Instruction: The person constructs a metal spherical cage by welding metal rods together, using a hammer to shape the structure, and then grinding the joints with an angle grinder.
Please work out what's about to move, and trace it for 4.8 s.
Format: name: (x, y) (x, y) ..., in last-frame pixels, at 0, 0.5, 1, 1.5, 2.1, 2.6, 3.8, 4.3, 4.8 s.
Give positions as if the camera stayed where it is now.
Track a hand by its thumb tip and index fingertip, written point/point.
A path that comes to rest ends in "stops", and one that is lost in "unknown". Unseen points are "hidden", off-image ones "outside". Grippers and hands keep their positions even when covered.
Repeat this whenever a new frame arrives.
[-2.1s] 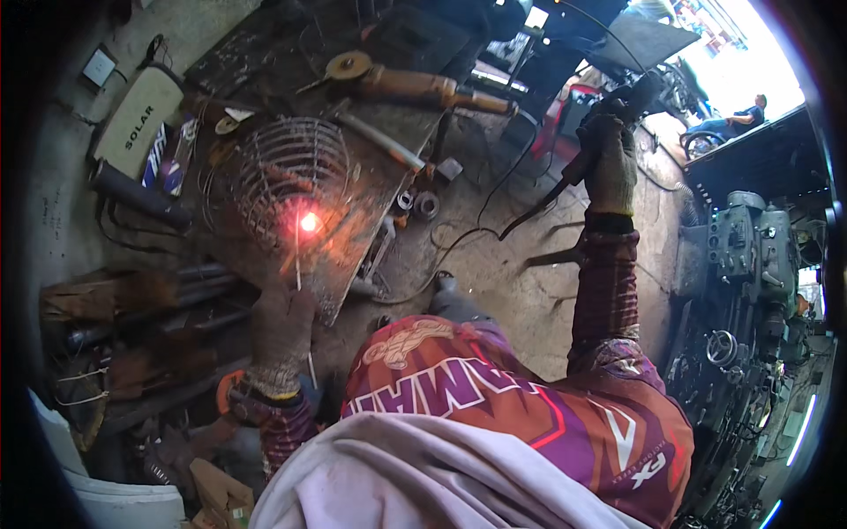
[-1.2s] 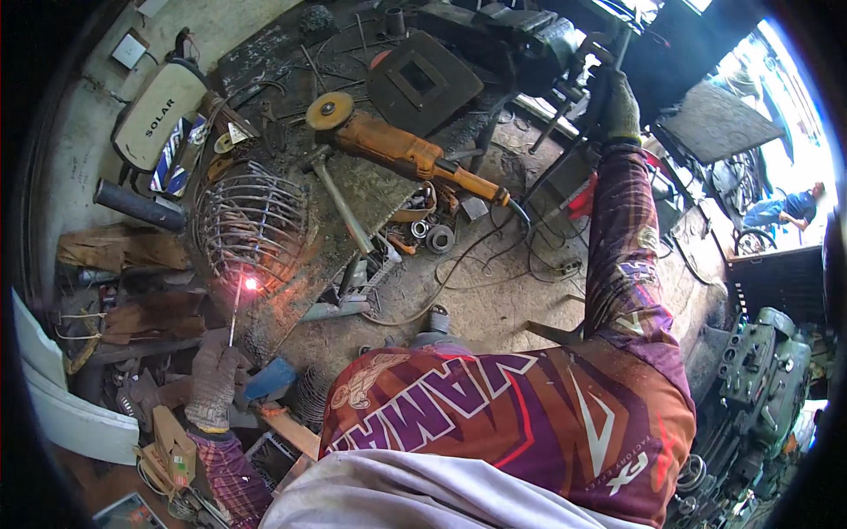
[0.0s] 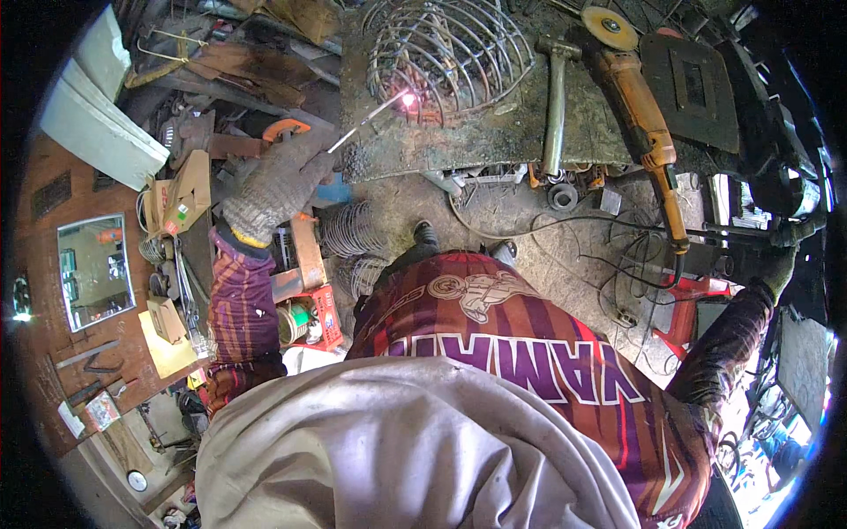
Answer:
curved metal rod cage: (450, 56) (450, 56) (450, 56) (450, 56) (450, 56) (453, 63) (443, 77) (447, 81) (451, 85)
metal-handled hammer: (556, 106) (556, 106) (556, 106) (556, 106) (556, 106) (553, 94) (412, 195) (408, 179) (391, 180)
thin welding filler rod: (367, 122) (327, 111) (338, 49) (408, 9) (396, 1) hidden hidden hidden hidden
left hand: (330, 162)/(337, 151) (305, 164)/(312, 151) (328, 73)/(327, 64) (383, 27)/(392, 9) (381, 21)/(382, 6) (480, 15)/outside (511, 18)/(503, 6) unknown
right hand: (779, 235)/(781, 225) (745, 305)/(754, 316) (667, 306)/(677, 301) (543, 266)/(565, 264) (540, 246)/(562, 241) (545, 116)/(578, 106) (412, 215)/(432, 202) (402, 199)/(425, 194) (383, 209)/(402, 201)

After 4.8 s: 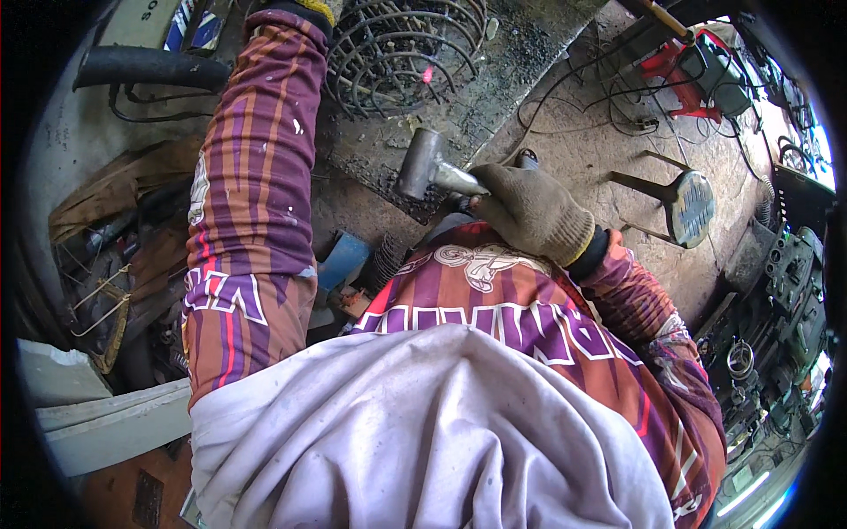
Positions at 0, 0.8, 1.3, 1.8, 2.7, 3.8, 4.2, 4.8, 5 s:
curved metal rod cage: (404, 50) (384, 35) (382, 29) (394, 28) (345, 22) (542, 19) (582, 99) (503, 157) (491, 152)
metal-handled hammer: (454, 179) (552, 119) (539, 31) (551, 55) (551, 55) (551, 55) (551, 55) (551, 55) (555, 63)
left hand: outside outside outside outside outside (395, 43)/outside (508, 50)/(425, 15) (395, 142)/(340, 147) (375, 135)/(322, 144)
right hand: (478, 209)/(480, 187) (547, 147)/(549, 130) (537, 53)/(551, 42) (502, 45)/(505, 34) outside (720, 65)/(643, 15) (725, 38)/(638, 8) outside (547, 55)/(562, 29)

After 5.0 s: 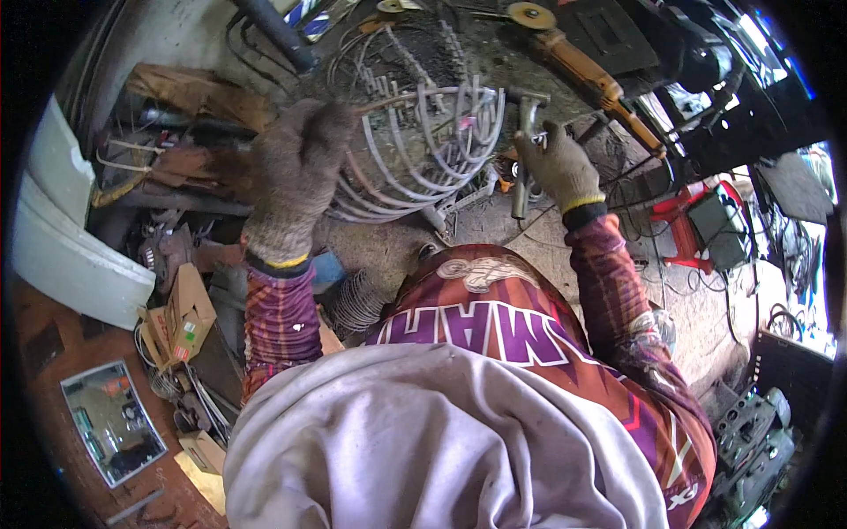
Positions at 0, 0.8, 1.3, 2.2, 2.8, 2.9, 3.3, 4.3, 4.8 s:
curved metal rod cage: (413, 152) (479, 123) (515, 123) (504, 128) (487, 122) (483, 121) (459, 105) (473, 136) (479, 98)
metal-handled hammer: (525, 145) (603, 183) (667, 206) (751, 289) (596, 167) (624, 171) (640, 188) (598, 166) (644, 165)
left hand: (349, 106)/(335, 115) (464, 67)/(425, 66) (516, 69)/(462, 69) (479, 64)/(434, 58) (459, 58)/(424, 54) (456, 55)/(417, 58) (406, 37)/(377, 56) (414, 80)/(395, 97) (373, 41)/(366, 58)
right hand: (523, 139)/(551, 126) (573, 201)/(590, 160) (630, 211)/(643, 175) (679, 253)/(685, 186) (595, 200)/(602, 158) (626, 203)/(625, 155) (597, 201)/(606, 174) (602, 196)/(569, 163) (649, 192)/(582, 167)

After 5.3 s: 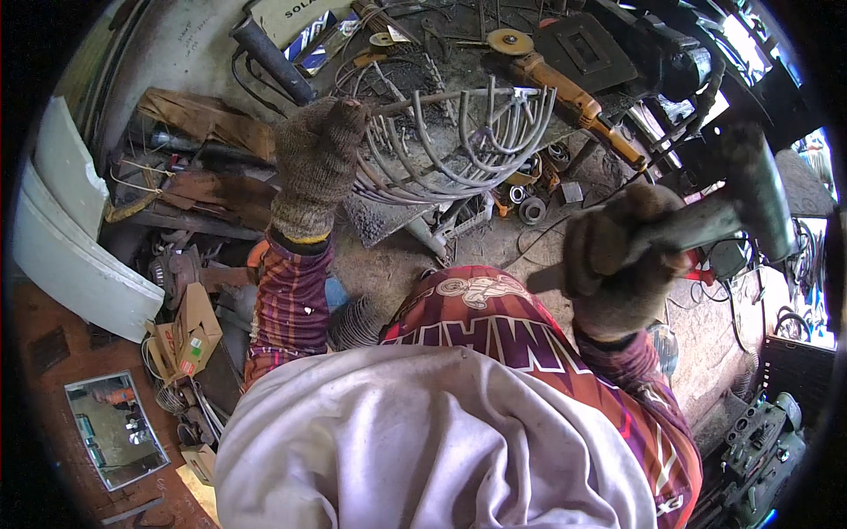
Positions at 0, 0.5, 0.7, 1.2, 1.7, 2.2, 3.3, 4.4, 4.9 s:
curved metal rod cage: (450, 143) (442, 136) (441, 144) (435, 121) (449, 136) (441, 127) (449, 120) (451, 128) (439, 131)
metal-handled hammer: (682, 231) (564, 175) (527, 179) (576, 174) (681, 231) (564, 171) (575, 147) (597, 173) (602, 146)
left hand: (364, 104)/(358, 114) (344, 91)/(345, 108) (355, 96)/(349, 108) (326, 93)/(328, 99) (346, 89)/(350, 101) (343, 82)/(341, 92) (366, 88)/(355, 62) (347, 94)/(343, 63) (333, 99)/(341, 61)
right hand: (646, 233)/(587, 177) (563, 203)/(520, 185) (542, 205)/(503, 195) (589, 204)/(531, 189) (654, 236)/(588, 191) (567, 197)/(514, 186) (587, 180)/(528, 175) (614, 206)/(554, 189) (591, 167)/(562, 156)

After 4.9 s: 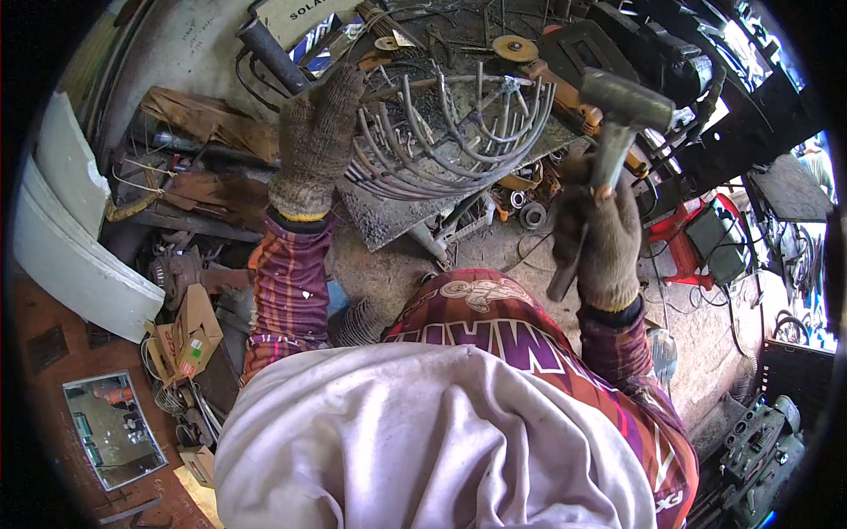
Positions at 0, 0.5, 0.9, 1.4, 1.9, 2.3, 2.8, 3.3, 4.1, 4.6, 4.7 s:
curved metal rod cage: (450, 136) (446, 147) (442, 152) (438, 155) (441, 157) (440, 151) (431, 134) (422, 130) (382, 137) (384, 143) (383, 144)
metal-handled hammer: (610, 156) (591, 170) (591, 156) (565, 143) (547, 132) (541, 133) (525, 125) (515, 125) (517, 156) stops
left hand: (345, 102)/(355, 64) (362, 97)/(363, 84) (347, 110)/(368, 78) (382, 93)/(376, 106) (393, 92)/(391, 96) (392, 82)/(385, 86) (347, 77)/(333, 80) (340, 147)/(367, 136) (322, 85)/(335, 90) (328, 93)/(340, 88) (327, 91)/(340, 86)
right hand: (599, 176)/(570, 164) (585, 183)/(561, 175) (573, 162)/(563, 156) (555, 147)/(547, 146) (540, 133)/(533, 134) (539, 132)/(524, 127) (523, 112)/(509, 116) (513, 111)/(502, 113) (505, 156)/(512, 166) (504, 151)/(512, 157) (504, 152)/(513, 158)

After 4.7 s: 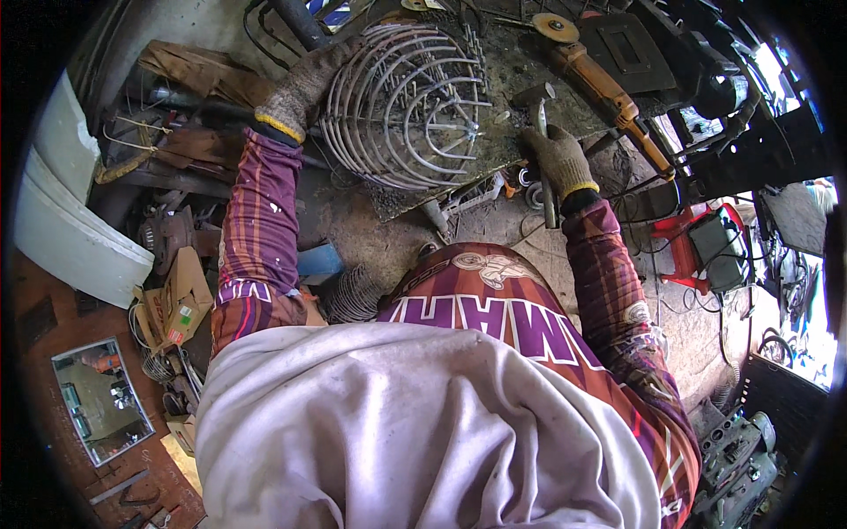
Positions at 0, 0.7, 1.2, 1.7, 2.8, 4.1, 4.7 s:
curved metal rod cage: (402, 108) (405, 113) (407, 121) (400, 116) (406, 107) (485, 103) (485, 103)
orange angle grinder: (602, 90) (602, 90) (602, 90) (602, 90) (602, 90) (606, 91) (640, 133)
left hand: (346, 46)/(360, 43) (344, 65)/(360, 51) (340, 86)/(348, 64) (327, 76)/(335, 51) (371, 5)/outside (492, 97)/(472, 74) (641, 192)/(633, 167)
right hand: (530, 131)/(535, 138) (533, 133)/(540, 142) (534, 130)/(538, 142) (533, 132)/(540, 142) (575, 124)/(599, 105) (619, 174)/(619, 171) (607, 252)/(593, 216)

